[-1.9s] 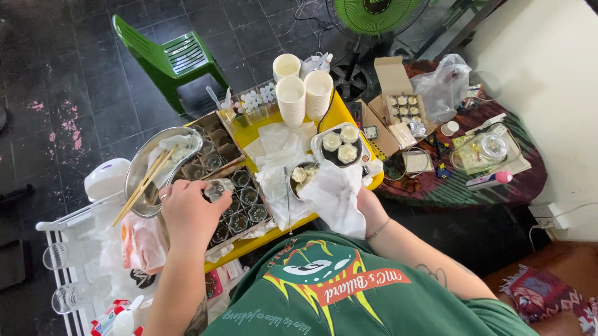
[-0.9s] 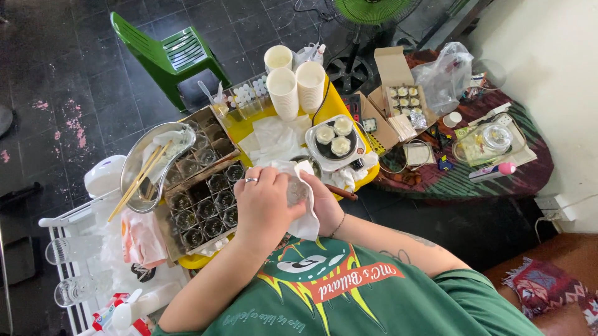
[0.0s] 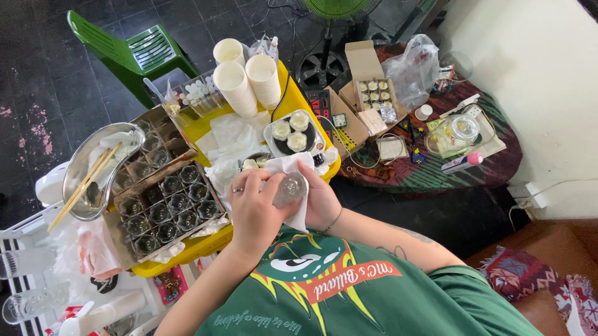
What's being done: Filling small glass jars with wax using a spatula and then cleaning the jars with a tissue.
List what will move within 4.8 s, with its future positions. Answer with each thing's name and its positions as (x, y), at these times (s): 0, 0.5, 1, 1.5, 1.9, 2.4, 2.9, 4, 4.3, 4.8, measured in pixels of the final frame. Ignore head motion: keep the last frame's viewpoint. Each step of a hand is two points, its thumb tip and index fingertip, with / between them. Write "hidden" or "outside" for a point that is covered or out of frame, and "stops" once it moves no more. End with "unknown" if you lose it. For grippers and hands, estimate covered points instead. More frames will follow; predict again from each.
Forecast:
white tissue: (293, 191) (296, 191) (276, 187) (268, 200) (266, 201) (258, 205) (261, 207) (255, 199) (272, 197) (273, 206)
small glass jar: (289, 189) (289, 194) (273, 192) (171, 193) (135, 201) stops
small glass jar: (159, 214) (159, 214) (159, 214) (159, 214) (159, 214) (159, 214) (159, 214) (258, 185) (284, 179) (273, 193)
left hand: (295, 203)/(283, 177) (299, 203)/(279, 187) (281, 202)/(264, 183) (192, 193)/(162, 189) (153, 202)/(127, 201) (157, 228)/(136, 225) (159, 229)/(134, 231) (250, 208)/(216, 182) (250, 213)/(245, 209) (261, 217)/(230, 189)
right hand: (299, 163)/(275, 173) (293, 169)/(286, 174) (285, 169)/(273, 171) (281, 177)/(262, 182) (278, 179)/(261, 182) (268, 182)/(250, 186) (272, 185)/(256, 187) (258, 171)/(222, 181) (283, 159)/(260, 169) (273, 175)/(250, 185)

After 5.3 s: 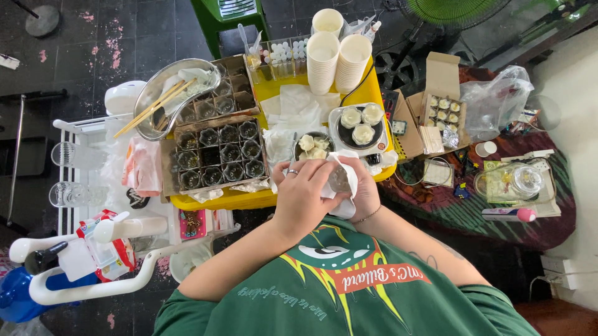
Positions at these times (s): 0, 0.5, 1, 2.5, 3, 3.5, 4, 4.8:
white tissue: (342, 189) (335, 182) (330, 178) (330, 177) (332, 182) (307, 176) (286, 169) (311, 150)
small glass jar: (339, 179) (335, 172) (311, 166) (209, 150) stops
small glass jar: (212, 175) (212, 175) (212, 175) (212, 175) (212, 175) (198, 143) (282, 160) (288, 151)
left hand: (345, 196)/(334, 165) (335, 186)/(328, 159) (319, 177)/(303, 151) (223, 182)/(200, 166) (227, 182)/(207, 174) (206, 157)/(188, 141) (279, 176)/(272, 150) (284, 169)/(275, 141)
right hand: (346, 158)/(329, 160) (344, 154)/(323, 148) (327, 161)/(320, 158) (351, 159)/(329, 154) (353, 161)/(330, 154) (335, 156)/(310, 148) (293, 144)/(273, 137) (329, 130)/(299, 118)

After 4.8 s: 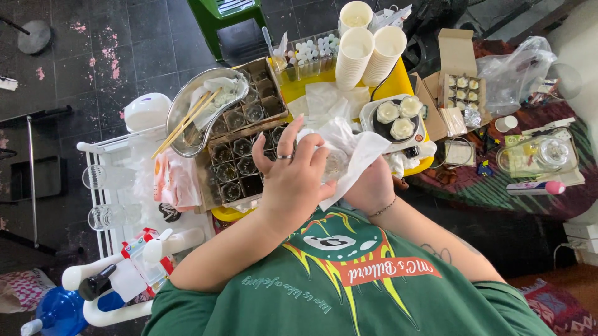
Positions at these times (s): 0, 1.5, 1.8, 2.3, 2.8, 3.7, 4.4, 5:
white tissue: (351, 159) (359, 168) (356, 168) (352, 172) (357, 178) (337, 172) (351, 178) (358, 181)
small glass jar: (333, 164) (352, 158) (351, 161) (344, 172) (347, 176) (328, 173) (235, 191) (245, 188)
left hand: (331, 182)/(322, 157) (336, 175)/(332, 157) (331, 168)/(327, 164) (350, 188)/(339, 153) (352, 194)/(341, 158) (337, 187)/(321, 160) (246, 196)/(227, 187) (255, 196)/(238, 187)
right hand: (368, 137)/(336, 128) (367, 144)/(349, 142) (364, 145)/(352, 141) (355, 142)/(334, 149) (357, 146)/(335, 152) (343, 152)/(323, 155) (358, 161)/(337, 162) (365, 162)/(343, 165)

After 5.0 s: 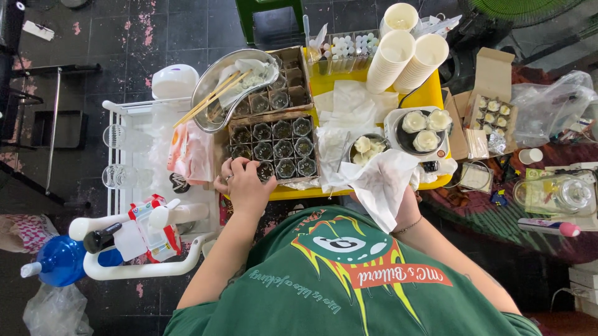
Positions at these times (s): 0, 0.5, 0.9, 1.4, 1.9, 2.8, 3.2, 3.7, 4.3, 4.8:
white tissue: (380, 184) (385, 186) (389, 189) (385, 188) (388, 186) (364, 165) (372, 164) (381, 169) (376, 182) (381, 169)
small glass jar: (241, 134) (241, 134) (239, 135) (241, 135) (235, 133) (370, 170) (374, 171) (376, 171) (370, 176) (377, 174)
left hand: (274, 180)/(259, 168) (248, 145)/(231, 137) (250, 142)/(231, 133) (251, 139)/(232, 135) (245, 136)/(225, 135) (368, 186)/(366, 158) (375, 187)/(370, 160) (374, 186)/(371, 161) (364, 190)/(380, 165) (373, 191)/(380, 159)
right hand: (392, 166)/(368, 165) (397, 170)/(373, 166) (403, 170)/(377, 167) (395, 170)/(374, 165) (396, 167)/(374, 163) (376, 145)/(347, 148) (383, 151)/(366, 148) (390, 154)/(367, 148) (374, 156)/(355, 150) (389, 147)/(383, 141)

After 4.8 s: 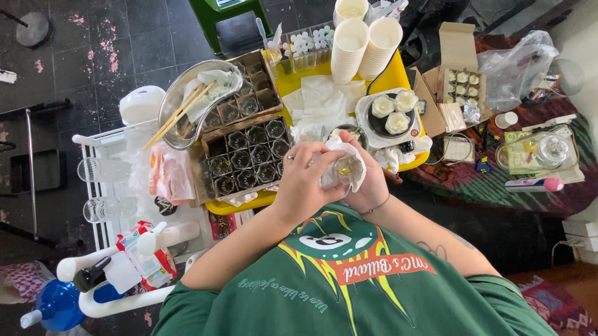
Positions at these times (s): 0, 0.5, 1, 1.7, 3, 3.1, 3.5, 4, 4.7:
white tissue: (349, 164) (356, 179) (349, 185) (341, 184) (347, 186) (349, 187) (354, 189) (354, 188) (332, 174)
small glass jar: (344, 170) (348, 176) (343, 180) (226, 160) (220, 149) stops
small glass jar: (220, 165) (220, 165) (220, 165) (220, 165) (220, 165) (220, 165) (214, 172) (207, 173) (328, 162)
left hand: (342, 188)/(342, 156) (342, 192)/(344, 161) (343, 197)/(336, 167) (234, 169)/(212, 158) (223, 182)/(206, 176) (224, 181)/(206, 176) (226, 178)/(205, 178) (211, 179)/(198, 175) (335, 178)/(324, 144)
right hand: (352, 141)/(345, 137) (359, 150)/(347, 150) (350, 155)/(343, 159) (344, 159)/(333, 154) (354, 160)/(341, 159) (357, 160)/(343, 159) (361, 163)/(348, 161) (362, 159)/(347, 159) (339, 142)/(314, 137)

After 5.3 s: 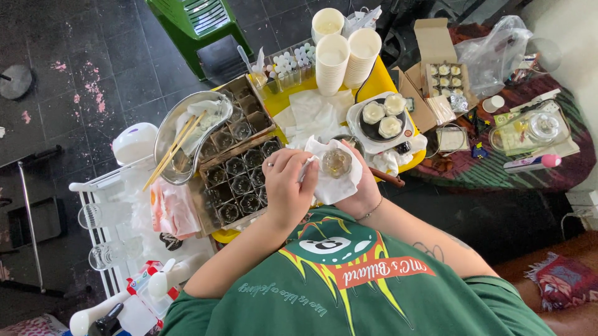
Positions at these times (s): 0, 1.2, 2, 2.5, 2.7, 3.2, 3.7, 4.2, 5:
white tissue: (334, 174) (333, 169) (338, 189) (336, 174) (328, 180) (311, 190) (315, 183) (320, 188) (321, 186)
small glass jar: (336, 163) (339, 170) (341, 177) (330, 179) (321, 179) (221, 194) (207, 203) stops
left hand: (316, 163)/(311, 158) (317, 178)/(320, 173) (345, 197)/(338, 163) (335, 193)/(327, 161) (326, 195)/(315, 169) (236, 199)/(213, 193) (219, 204)/(198, 203) (214, 215)/(196, 214) (229, 222)/(207, 221)
right hand: (345, 143)/(323, 144) (352, 146)/(329, 146) (351, 149)/(330, 154) (351, 158)/(333, 156) (340, 159)/(323, 163) (327, 179)/(314, 173) (335, 165)/(312, 160) (334, 169)/(309, 165) (343, 166)/(322, 162)

